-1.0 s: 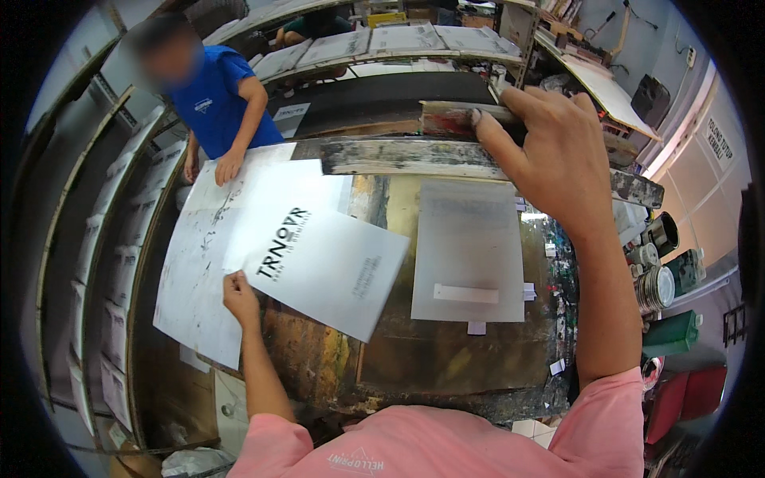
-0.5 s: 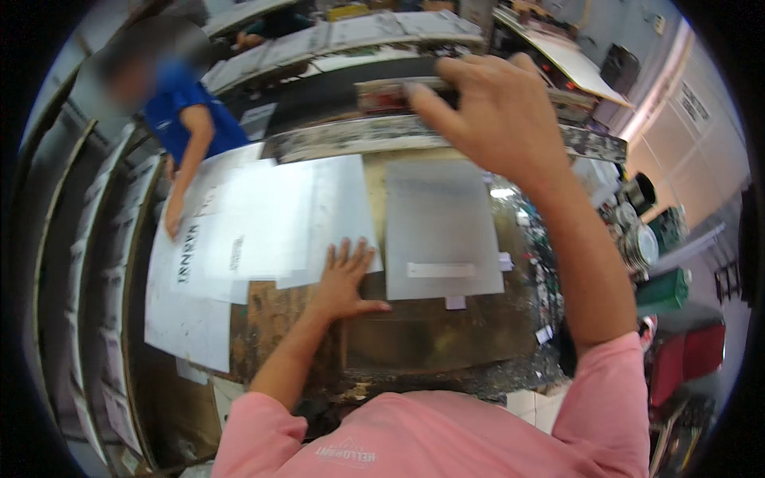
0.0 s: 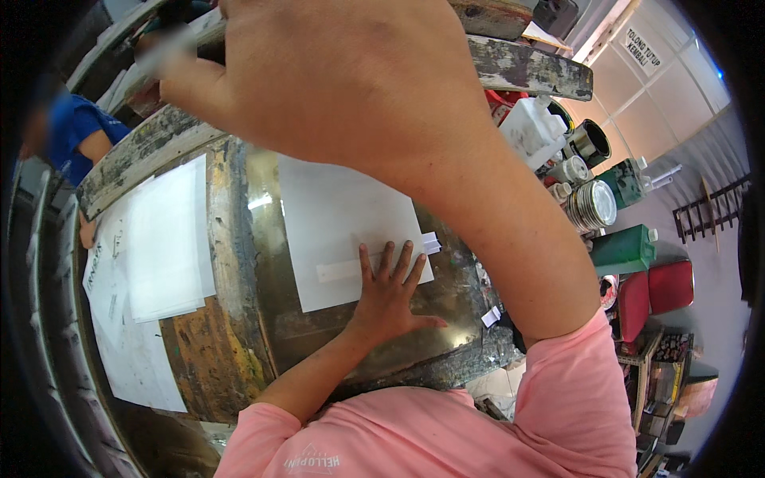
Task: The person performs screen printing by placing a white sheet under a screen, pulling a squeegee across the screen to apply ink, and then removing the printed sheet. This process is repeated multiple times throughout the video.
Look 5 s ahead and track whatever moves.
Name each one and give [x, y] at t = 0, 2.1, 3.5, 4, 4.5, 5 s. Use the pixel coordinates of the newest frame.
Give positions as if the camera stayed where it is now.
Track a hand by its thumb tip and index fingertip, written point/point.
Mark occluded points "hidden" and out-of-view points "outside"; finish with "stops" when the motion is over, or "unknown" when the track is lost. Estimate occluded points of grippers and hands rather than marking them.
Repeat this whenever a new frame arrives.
hinged printing screen frame: hidden [341, 201] [308, 119] [271, 128] [270, 107] [343, 206]
wooden squeegee: hidden [378, 276] [300, 76] [318, 68] [310, 46] [384, 299]
white sheet: [353, 227] hidden [143, 300] [109, 302] stops
white sheet: [167, 245] [167, 245] hidden [329, 224] [349, 224] hidden
left hand: [442, 325]/[417, 255] [280, 329]/[221, 289] [133, 312]/[123, 319] [404, 314]/[372, 248] [428, 307]/[401, 238] [312, 336]/[262, 300]
right hand: [163, 52]/[288, 68] [344, 300]/[354, 265] [262, 87]/[309, 51] [205, 94]/[280, 51] [192, 25]/[289, 57] [350, 323]/[360, 295]

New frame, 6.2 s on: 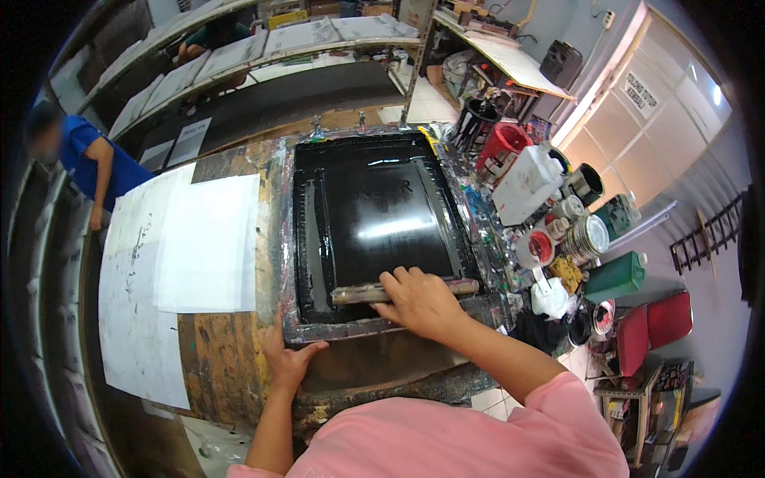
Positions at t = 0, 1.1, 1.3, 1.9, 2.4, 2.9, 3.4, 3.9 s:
hinged printing screen frame: [382, 229] [347, 141] [355, 155] [370, 143] [374, 181] [378, 215] [377, 230] [377, 230]
wooden squeegee: [405, 290] [386, 88] [399, 116] [394, 102] [406, 192] [412, 254] [393, 271] [374, 162]
white sheet: hidden [340, 242] [269, 264] [150, 259] [150, 259] [150, 259] hidden hidden
white sheet: [209, 245] [209, 245] [223, 246] [275, 248] [383, 255] [373, 314] hidden hidden
left hand: [329, 344]/[279, 304] [244, 206]/[243, 211] [182, 282]/[187, 288] [344, 334]/[321, 271] [446, 343]/[428, 280] [309, 322]/[260, 271] [333, 362]/[287, 320] [334, 363]/[278, 314]
right hand: [378, 306]/[392, 286] [361, 85]/[395, 73] [375, 121]/[402, 103] [356, 101]/[390, 82] [348, 96]/[392, 110] [381, 276]/[390, 239] [377, 289]/[374, 262] [348, 169]/[360, 159]

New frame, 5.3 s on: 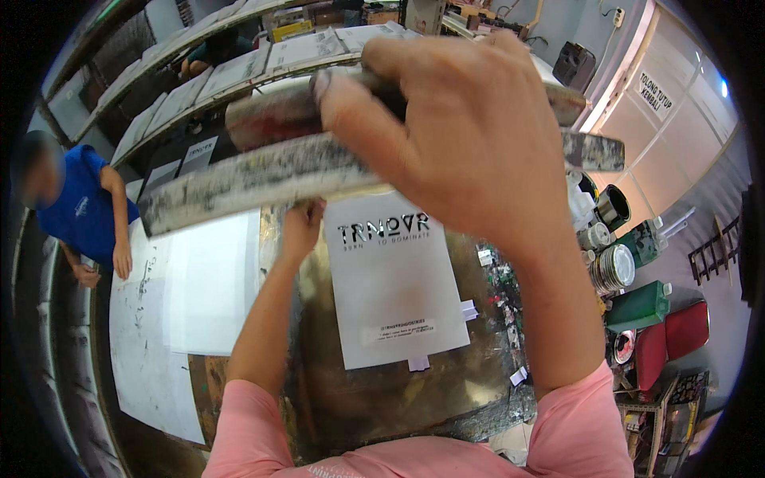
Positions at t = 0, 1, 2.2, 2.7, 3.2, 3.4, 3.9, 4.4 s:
hinged printing screen frame: [359, 155] [376, 179] [384, 251] [394, 268] [394, 268] [394, 268] [389, 249] [366, 183]
wooden squeegee: [400, 102] [394, 162] [431, 281] [414, 336] [384, 189] [393, 230] [440, 274] [408, 134]
white sheet: [394, 281] [171, 326] [171, 326] hidden hidden hidden hidden hidden
white sheet: [215, 287] [230, 293] [404, 367] [404, 367] [404, 367] [404, 367] [404, 367] [396, 284]
left hand: [318, 204]/[319, 202] [300, 367]/[270, 316] [285, 360]/[242, 289] [345, 398]/[299, 357] [346, 406]/[290, 356] [344, 399]/[290, 353] [271, 355]/[220, 300] [328, 222]/[323, 208]
right hand: [340, 91]/[397, 82] [354, 173]/[404, 142] [360, 293]/[393, 249] [397, 354]/[392, 325] [358, 204]/[373, 191] [366, 244]/[379, 227] [388, 297]/[416, 261] [361, 137]/[413, 127]

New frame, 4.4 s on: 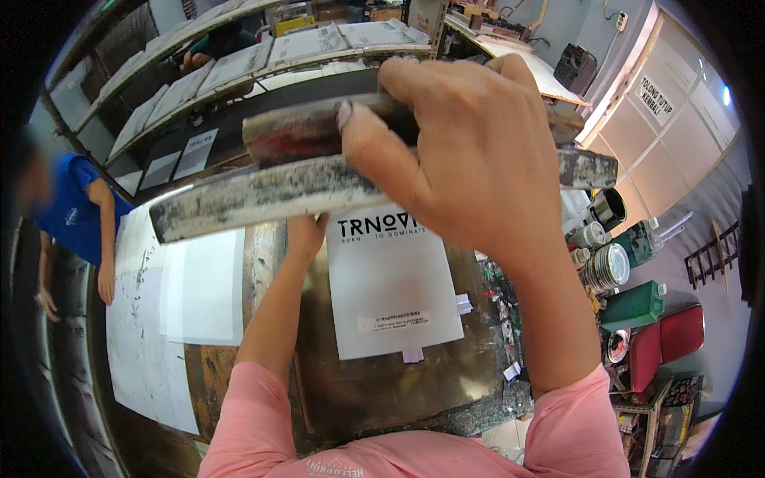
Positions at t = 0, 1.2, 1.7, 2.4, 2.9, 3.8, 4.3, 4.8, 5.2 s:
hinged printing screen frame: [365, 173] [377, 159] [383, 204] [389, 253] [386, 264] [386, 264] [373, 198] [363, 150] [368, 189]
wooden squeegee: [406, 123] [384, 137] [409, 223] [427, 294] [406, 305] [415, 324] [411, 164] [396, 93] [390, 164]
white sheet: [392, 277] [155, 334] [155, 334] [155, 334] hidden hidden hidden hidden hidden
white sheet: [203, 287] [215, 298] [393, 285] [396, 360] hidden hidden [391, 284] [375, 270] [229, 325]
left hand: [326, 214]/[322, 200] [306, 368]/[276, 310] [465, 378]/[446, 313] [304, 360]/[262, 308] [340, 392]/[294, 348] [340, 379]/[288, 337] [306, 220]/[297, 210] [296, 218]/[295, 220] [170, 343]/[174, 347]
right hand: [362, 125]/[412, 118] [354, 151]/[410, 134] [351, 147]/[416, 142] [388, 315]/[405, 276] [388, 322]/[386, 294] [389, 338]/[401, 317] [362, 164]/[409, 148] [367, 104]/[415, 94] [380, 177]/[418, 161]

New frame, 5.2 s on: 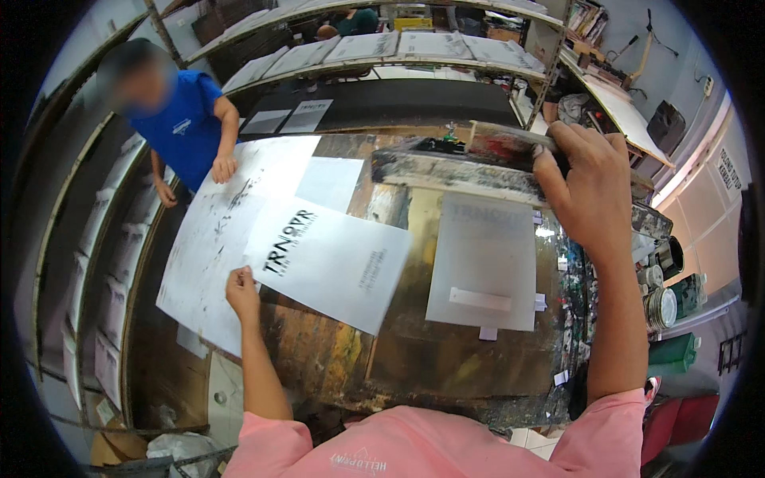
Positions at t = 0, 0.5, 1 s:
white sheet: [329, 261] [253, 231] [253, 231]
white sheet: [325, 185] [324, 208] [501, 270]
left hand: [246, 267]/[248, 273] [357, 278]/[345, 223] [512, 350]/[516, 285]
right hand: [539, 155]/[559, 155] [536, 137]/[557, 137] [533, 120]/[554, 132]

